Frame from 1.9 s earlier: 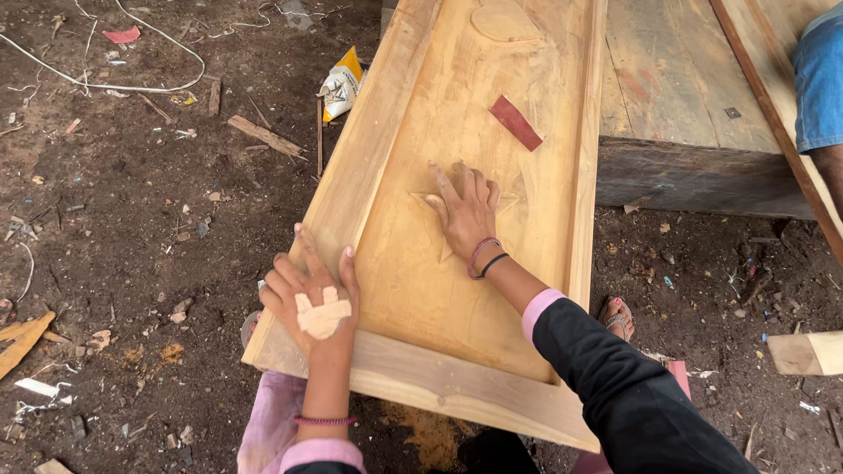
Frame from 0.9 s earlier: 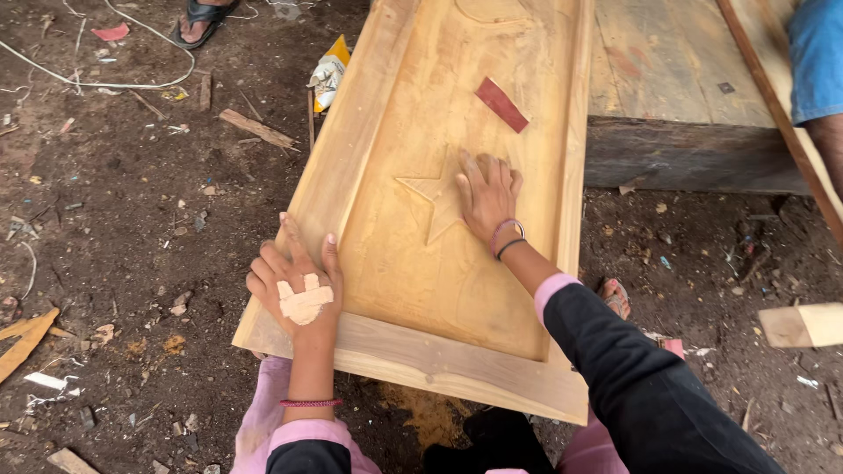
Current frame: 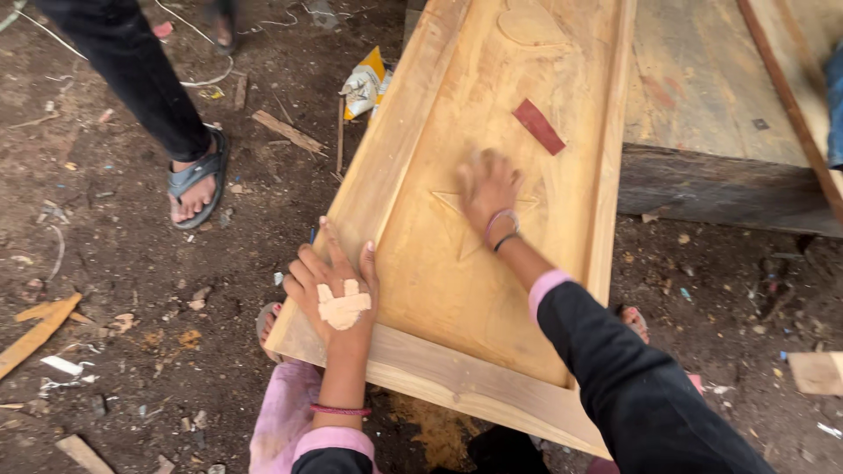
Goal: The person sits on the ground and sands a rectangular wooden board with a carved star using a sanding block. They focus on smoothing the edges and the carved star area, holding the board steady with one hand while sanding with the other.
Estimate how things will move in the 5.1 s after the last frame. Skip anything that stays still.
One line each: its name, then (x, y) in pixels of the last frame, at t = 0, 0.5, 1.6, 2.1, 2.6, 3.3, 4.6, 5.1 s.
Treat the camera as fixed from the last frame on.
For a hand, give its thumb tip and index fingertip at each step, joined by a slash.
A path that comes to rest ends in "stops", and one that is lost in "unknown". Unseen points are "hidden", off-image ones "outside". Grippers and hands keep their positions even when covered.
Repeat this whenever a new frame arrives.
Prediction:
pinkish-red sandpaper piece: hidden (478, 190) hidden (500, 222) (487, 219) (470, 167) hidden (474, 174)
right hand: (462, 168)/(472, 143) (472, 128)/(477, 103) (464, 163)/(464, 139) (466, 152)/(464, 131) (498, 196)/(496, 227) (484, 135)/(479, 162) (480, 209)/(478, 236) (490, 135)/(480, 163)

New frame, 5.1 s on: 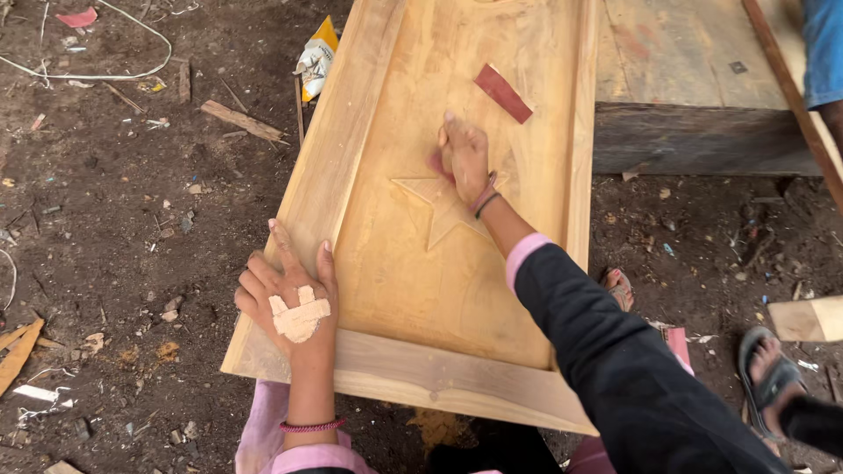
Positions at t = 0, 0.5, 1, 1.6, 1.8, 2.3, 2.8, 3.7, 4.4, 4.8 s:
pinkish-red sandpaper piece: (439, 161) (449, 172) (459, 179) (510, 292) (516, 281) (465, 222) (474, 235) (464, 278) (421, 300) (336, 245)
left hand: (325, 245)/(272, 224) (328, 249)/(274, 228) (328, 250)/(273, 227) (314, 260)/(264, 238) (296, 260)/(246, 243) (278, 266)/(236, 251) (253, 271)/(220, 257) (250, 271)/(226, 262) (233, 281)/(216, 292) (238, 263)/(219, 284)
right hand: (452, 115)/(444, 147) (461, 120)/(454, 148) (472, 132)/(465, 159) (508, 230)/(498, 253) (548, 247)/(530, 251) (443, 282)/(456, 227) (461, 297)/(460, 247) (477, 316)/(463, 284) (448, 357)/(425, 317) (355, 304)/(339, 253)

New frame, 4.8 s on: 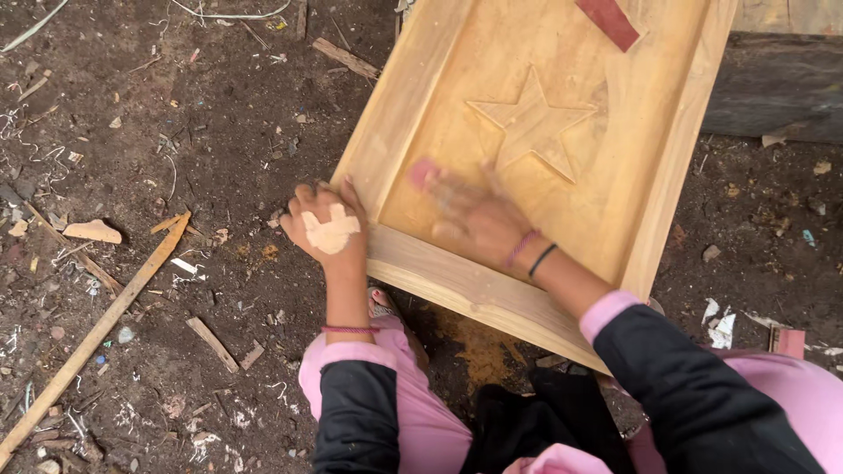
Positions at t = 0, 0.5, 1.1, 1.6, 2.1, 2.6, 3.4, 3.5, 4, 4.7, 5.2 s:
pinkish-red sandpaper piece: (425, 175) (403, 201) (405, 180) (430, 138) (464, 134) (524, 201) (547, 236) (591, 201) (560, 224) (583, 237) (552, 240)
left hand: (344, 180)/(329, 197) (340, 189)/(333, 191) (346, 185)/(331, 171) (348, 190)/(336, 175) (349, 199)/(337, 185) (351, 199)/(333, 173) (347, 196)/(313, 191) (347, 196)/(312, 192) (351, 198)/(313, 192) (358, 193)/(312, 184) (372, 185)/(331, 160)
right hand: (435, 230)/(427, 183) (402, 259)/(403, 211) (391, 226)/(407, 180) (394, 165)/(425, 128) (403, 132)/(436, 96) (512, 252)/(499, 202) (545, 287)/(530, 235) (559, 254)/(566, 199) (524, 274)/(531, 210) (527, 276)/(556, 231) (498, 285)/(522, 227)

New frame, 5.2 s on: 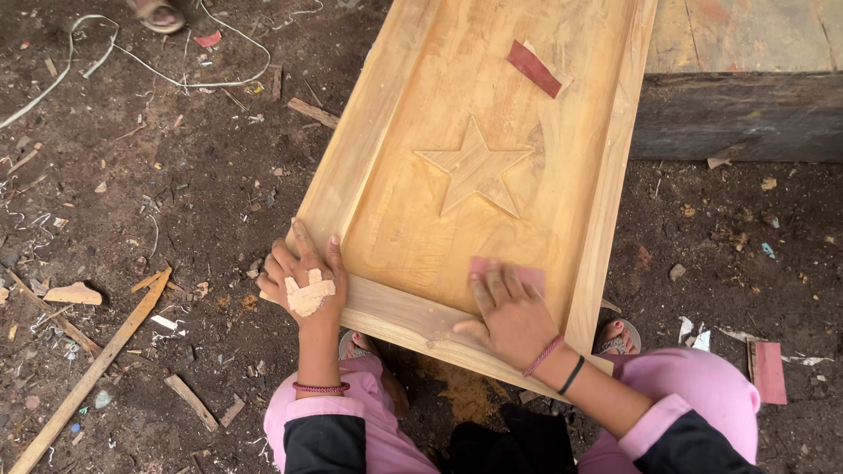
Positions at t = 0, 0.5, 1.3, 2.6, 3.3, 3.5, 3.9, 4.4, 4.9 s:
pinkish-red sandpaper piece: (507, 275) (505, 243) (517, 246) (504, 218) hidden hidden hidden (541, 233) (606, 187)
left hand: (332, 240)/(293, 221) (338, 239)/(303, 218) (341, 235)/(304, 215) (339, 236)/(301, 216) (339, 238)/(300, 218) (342, 245)/(303, 223) (336, 233)/(295, 215) (330, 236)/(292, 222) (294, 244)/(268, 238)
right hand: (458, 324)/(479, 265) (470, 299)/(471, 249) (491, 280)/(499, 238) (499, 253)/(510, 218) (531, 241)/(516, 213) (531, 233)/(517, 218) (515, 223)/(520, 218) (535, 210)/(538, 215) (622, 171)/(608, 161)

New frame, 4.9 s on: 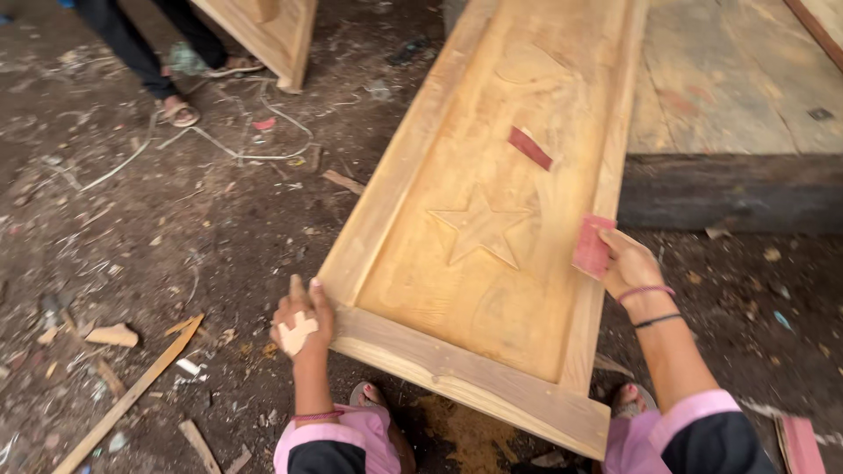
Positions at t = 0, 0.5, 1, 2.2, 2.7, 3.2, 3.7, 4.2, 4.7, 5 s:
pinkish-red sandpaper piece: (593, 246) (541, 268) (530, 278) (532, 236) hidden hidden hidden hidden hidden hidden
left hand: (317, 281)/(294, 277) (320, 284)/(288, 281) (318, 284)/(287, 282) (321, 279)/(292, 279) (326, 280)/(293, 279) stops
right hand: (604, 233)/(593, 225) (545, 263)/(536, 251) (530, 269)/(521, 251) (530, 242)/(523, 227) (513, 245)/(506, 237) (534, 230)/(536, 228) (505, 248)/(492, 241) (515, 241)/(504, 235) (513, 237)/(506, 232) (498, 253)/(487, 249)

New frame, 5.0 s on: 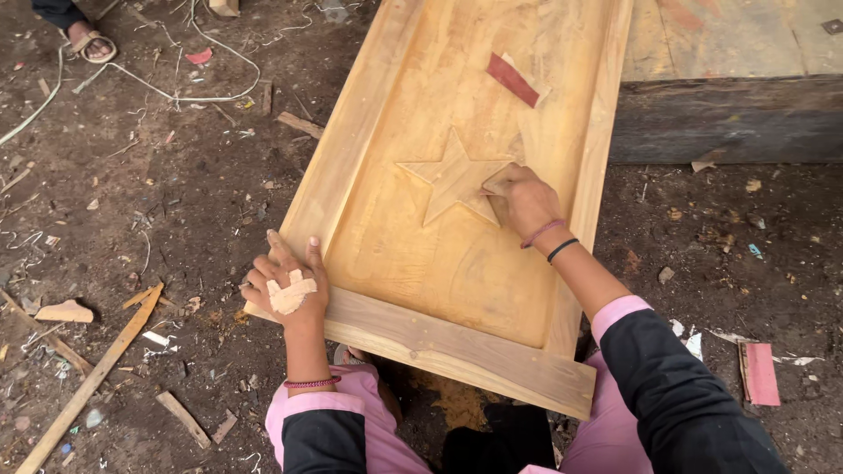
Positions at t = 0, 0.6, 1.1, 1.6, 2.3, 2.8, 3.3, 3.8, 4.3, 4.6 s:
left hand: (315, 243)/(270, 234) (318, 239)/(274, 231) (323, 239)/(280, 229) stops
right hand: (499, 198)/(487, 195) (500, 188)/(494, 184) (488, 184)/(502, 190) (505, 174)/(513, 177) (498, 188)/(490, 181) (536, 180)/(522, 173) (525, 215)/(502, 208) (541, 209)/(533, 203) (515, 228)/(513, 221) (518, 222)/(522, 220)

